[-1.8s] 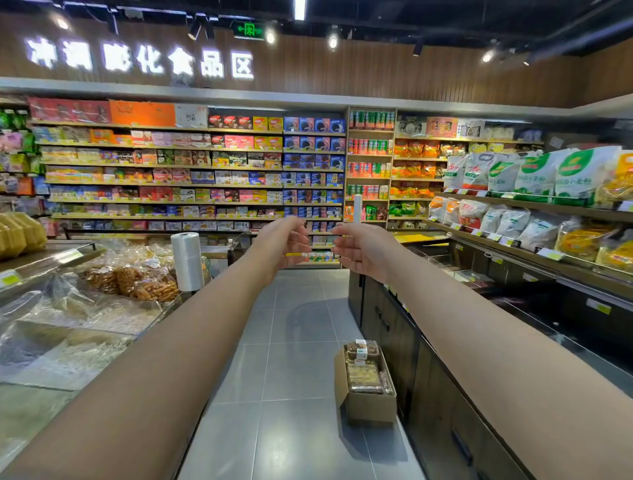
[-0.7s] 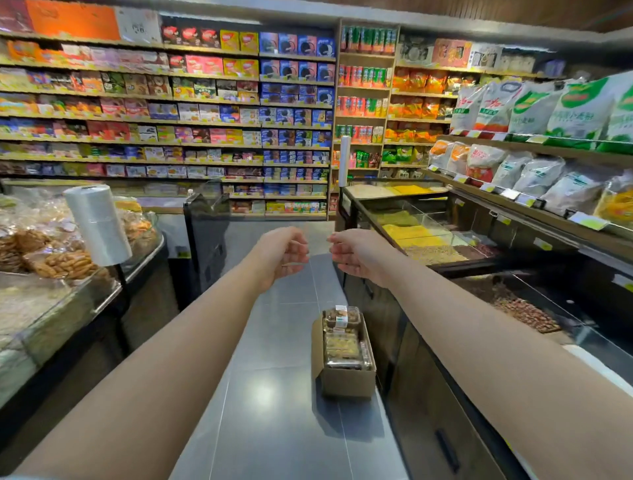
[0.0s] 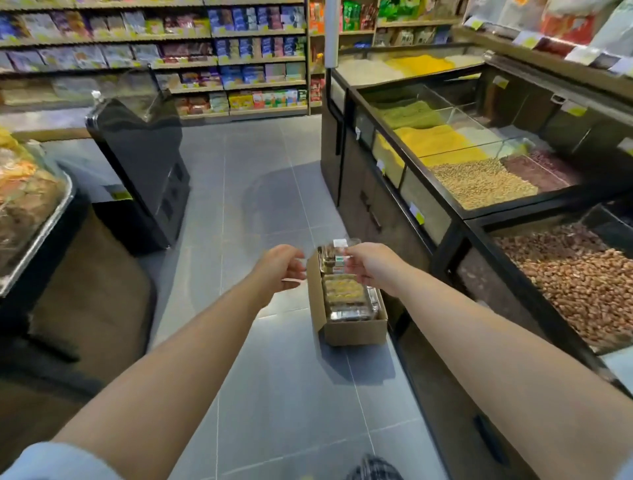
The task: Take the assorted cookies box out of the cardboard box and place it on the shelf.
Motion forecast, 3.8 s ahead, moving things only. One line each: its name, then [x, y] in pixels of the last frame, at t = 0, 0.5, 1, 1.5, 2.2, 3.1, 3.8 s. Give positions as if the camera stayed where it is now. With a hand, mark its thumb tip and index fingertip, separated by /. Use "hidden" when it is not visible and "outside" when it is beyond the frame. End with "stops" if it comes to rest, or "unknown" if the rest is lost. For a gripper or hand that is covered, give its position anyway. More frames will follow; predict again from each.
clear box of brown assorted cookies: [339, 252] [339, 252] [339, 252] [341, 252] [337, 234] [253, 228] outside
left hand: [300, 255]/[305, 258] [330, 220]/[333, 221] [328, 240]/[329, 242] [324, 254]/[322, 254] [324, 237]/[322, 236] [241, 228]/[226, 233] outside
right hand: [343, 253]/[340, 256] [363, 219]/[359, 223] [360, 243]/[358, 245] [361, 254]/[366, 252] [350, 233]/[354, 236] [263, 204]/[254, 201] [0, 432]/outside

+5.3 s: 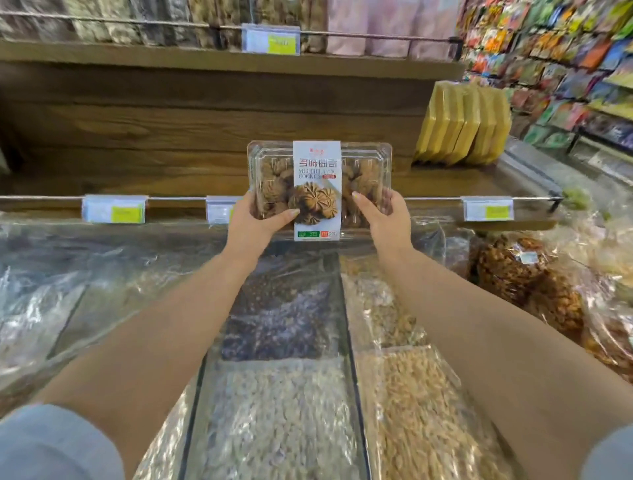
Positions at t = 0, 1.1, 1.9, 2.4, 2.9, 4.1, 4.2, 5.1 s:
clear box of brown assorted cookies: [318, 190] [362, 159] stops
left hand: [296, 211]/[278, 190] [346, 170]/[325, 145] [337, 169]/[304, 140] [328, 187]/[323, 176] [419, 387]/[426, 378] unknown
right hand: [355, 194]/[369, 191] [392, 148]/[403, 157] [394, 153]/[416, 159] [401, 179]/[400, 179] [463, 407]/[458, 398] unknown

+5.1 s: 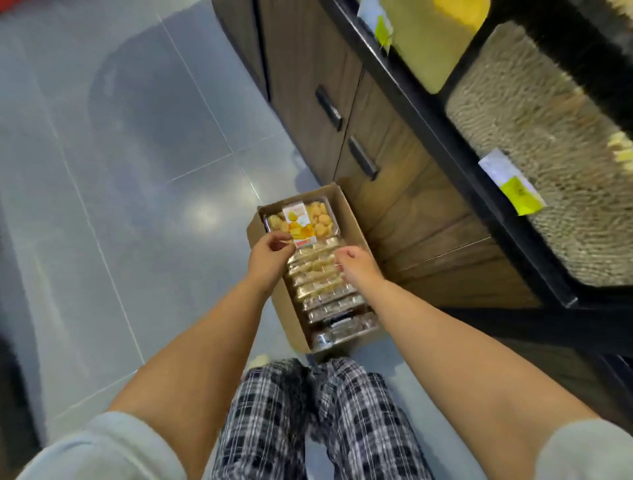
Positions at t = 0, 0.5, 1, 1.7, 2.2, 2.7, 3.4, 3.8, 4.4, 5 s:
clear box of yellow assorted cookies: [300, 224] [299, 225] [297, 220] [292, 207] [171, 236] outside hidden hidden hidden hidden
left hand: [292, 250]/[292, 243] [297, 233]/[290, 224] [304, 236]/[289, 221] [275, 219]/[264, 214] [137, 272]/[125, 265] outside unknown
right hand: [337, 254]/[331, 257] [329, 227]/[335, 219] [318, 215]/[323, 213] [321, 209]/[326, 202] [235, 209]/[229, 211] outside unknown

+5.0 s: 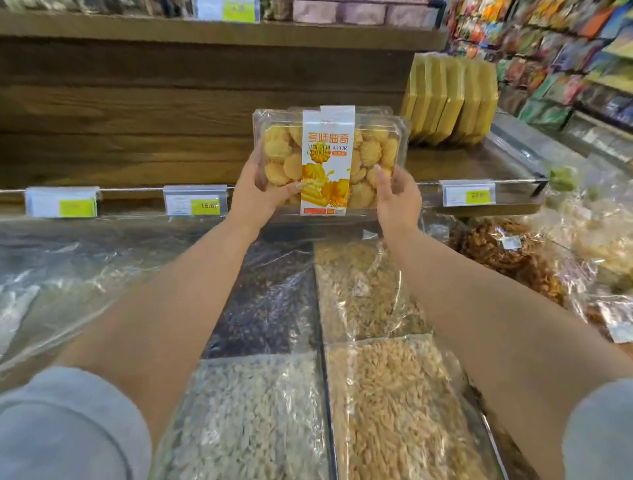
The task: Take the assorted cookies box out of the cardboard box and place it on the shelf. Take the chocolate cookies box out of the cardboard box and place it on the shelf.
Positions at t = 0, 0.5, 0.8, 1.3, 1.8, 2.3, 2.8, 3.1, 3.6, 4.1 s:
clear box of yellow assorted cookies: [328, 162] [339, 141] [348, 147] [345, 153] [345, 153] [345, 153] hidden hidden hidden hidden
left hand: [304, 185]/[275, 147] [315, 160]/[293, 125] [326, 165]/[301, 127] [316, 140]/[300, 144] [312, 173]/[296, 164] [356, 341]/[360, 340] outside unknown
right hand: [377, 171]/[379, 169] [377, 145]/[387, 144] [375, 143]/[392, 147] [397, 127]/[385, 151] [400, 172]/[393, 180] [402, 343]/[391, 343] outside unknown

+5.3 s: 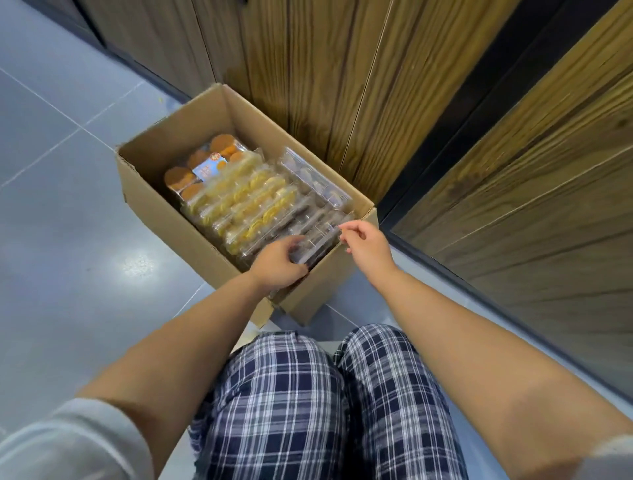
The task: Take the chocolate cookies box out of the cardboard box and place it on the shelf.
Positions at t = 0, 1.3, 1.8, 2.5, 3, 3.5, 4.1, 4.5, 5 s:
clear box of chocolate cookies with blue label: [318, 242] [315, 189] hidden hidden hidden hidden hidden hidden hidden
left hand: [307, 265]/[303, 234] [331, 21]/outside unknown
right hand: [345, 231]/[337, 228] [330, 136]/[350, 131] unknown

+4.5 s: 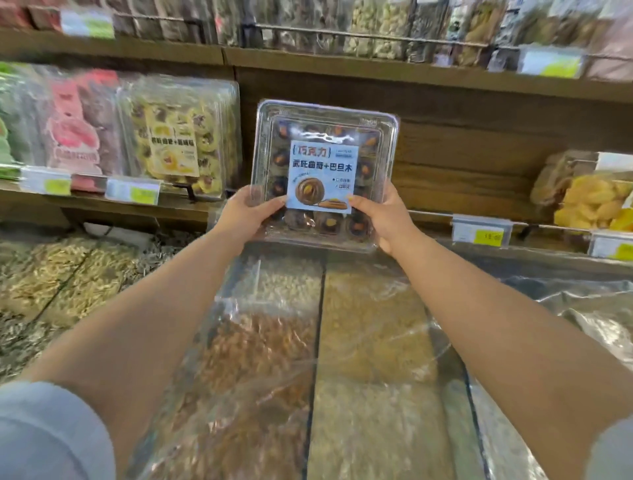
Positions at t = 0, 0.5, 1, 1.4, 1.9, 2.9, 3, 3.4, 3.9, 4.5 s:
clear box of chocolate cookies with blue label: [322, 175] [294, 133] [295, 139] [288, 136] [286, 139] hidden hidden hidden hidden hidden
left hand: [290, 194]/[272, 191] [264, 161]/[251, 145] [277, 164]/[247, 145] [266, 167]/[247, 156] [269, 164]/[266, 159] outside outside unknown
right hand: [346, 204]/[359, 177] [308, 151]/[325, 137] [310, 155]/[322, 141] [304, 150]/[322, 147] [305, 160]/[340, 153] outside outside unknown

